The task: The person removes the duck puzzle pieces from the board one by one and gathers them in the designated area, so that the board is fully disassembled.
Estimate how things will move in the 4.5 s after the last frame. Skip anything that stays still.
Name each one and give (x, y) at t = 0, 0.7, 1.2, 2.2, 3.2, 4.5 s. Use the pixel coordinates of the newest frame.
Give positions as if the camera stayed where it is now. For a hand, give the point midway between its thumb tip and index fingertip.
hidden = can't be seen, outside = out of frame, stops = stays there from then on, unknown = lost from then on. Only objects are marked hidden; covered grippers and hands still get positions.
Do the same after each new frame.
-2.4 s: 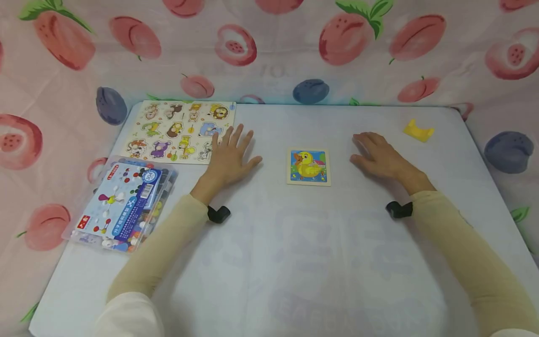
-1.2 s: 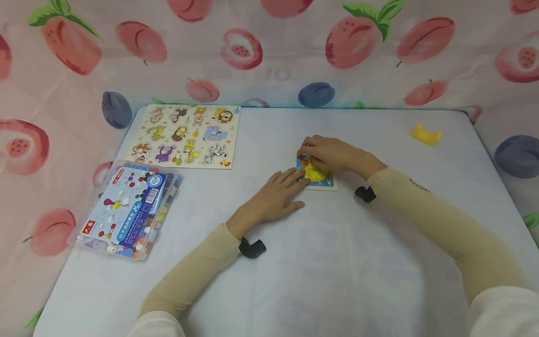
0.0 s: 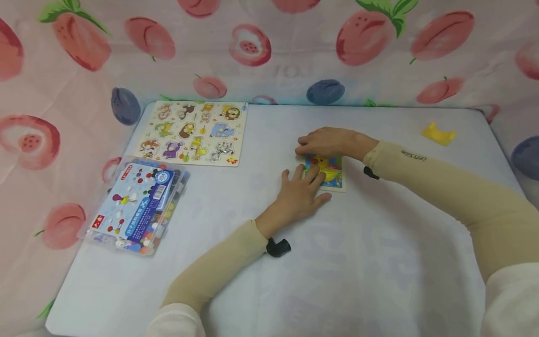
blue puzzle piece with orange beak: hidden (309, 159) (309, 158) (356, 159) (358, 158) hidden
left hand: (328, 184) (332, 181) (328, 179) (326, 178) (321, 172) (321, 173)
right hand: (308, 156) (309, 158) (309, 157) (354, 153) (353, 149) (316, 150)

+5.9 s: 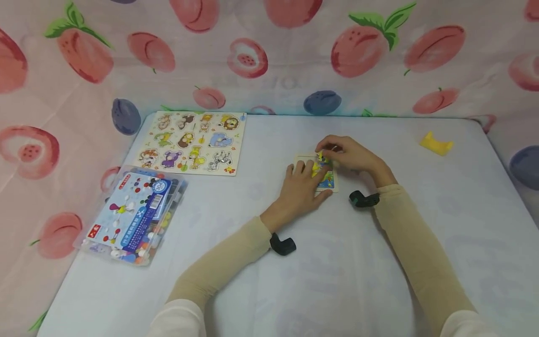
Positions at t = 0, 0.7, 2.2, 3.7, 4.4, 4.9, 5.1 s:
duck head puzzle piece: (322, 159) (361, 163) (377, 165) hidden hidden (376, 167) (376, 167)
right hand: (320, 152) (358, 156) (370, 153) (327, 162) (320, 166) stops

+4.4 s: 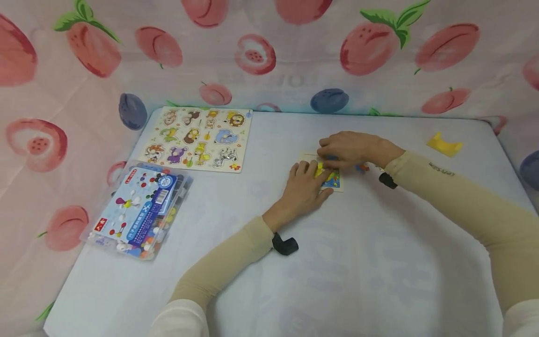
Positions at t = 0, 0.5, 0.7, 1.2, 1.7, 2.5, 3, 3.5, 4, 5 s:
blue and green corner puzzle piece: (332, 157) (333, 155) (333, 153) (347, 148) (375, 156) (409, 163) (410, 165) stops
left hand: (334, 179) (333, 179) (333, 180) (333, 179) (333, 179) (333, 179) (329, 184) (329, 186) (331, 190) (330, 192)
right hand: (327, 165) (328, 163) (329, 162) (341, 153) (371, 158) (403, 166) (398, 163) (361, 160) (321, 163) (312, 167)

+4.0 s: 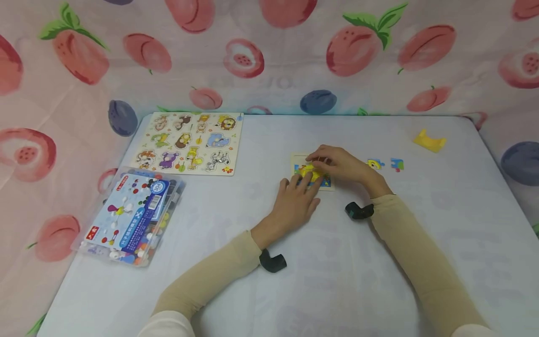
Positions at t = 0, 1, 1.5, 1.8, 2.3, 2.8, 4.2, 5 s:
blue and yellow duck chest puzzle piece: (299, 169) (300, 168) (305, 165) (310, 161) (333, 161) (350, 171) hidden hidden
right hand: (312, 163) (304, 167) (308, 161) (313, 157) (335, 156) (352, 165) (332, 165) (315, 165)

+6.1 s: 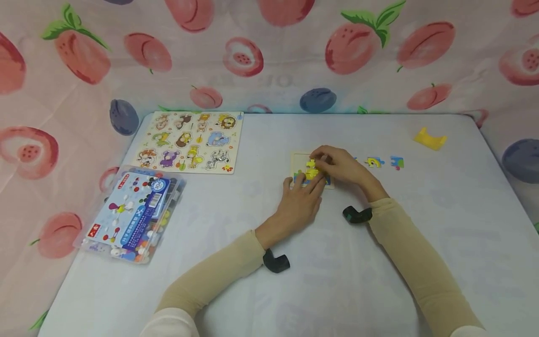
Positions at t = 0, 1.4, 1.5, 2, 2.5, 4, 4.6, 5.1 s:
yellow duck body puzzle piece: (312, 166) (340, 168) (346, 169) (371, 175) (375, 178) hidden hidden hidden
right hand: (314, 161) (343, 159) (348, 160) (372, 164) (376, 168) (330, 168) (327, 167) (334, 159)

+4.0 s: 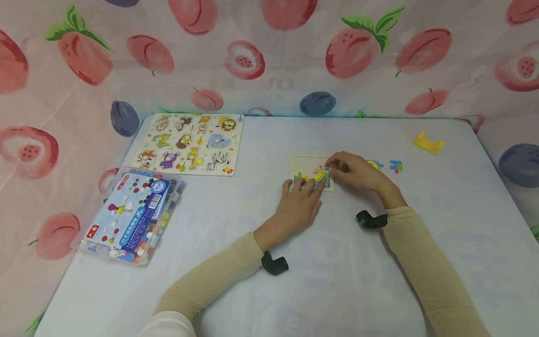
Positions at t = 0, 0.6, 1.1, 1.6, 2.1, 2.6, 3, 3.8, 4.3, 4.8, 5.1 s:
pink and yellow duck tail puzzle piece: (323, 172) (322, 172) (328, 166) (348, 156) (373, 165) (393, 178) (396, 180) stops
right hand: (330, 170) (327, 169) (334, 162) (353, 152) (382, 160) (398, 172) (399, 176) (322, 171) (304, 174) (303, 174) (305, 170)

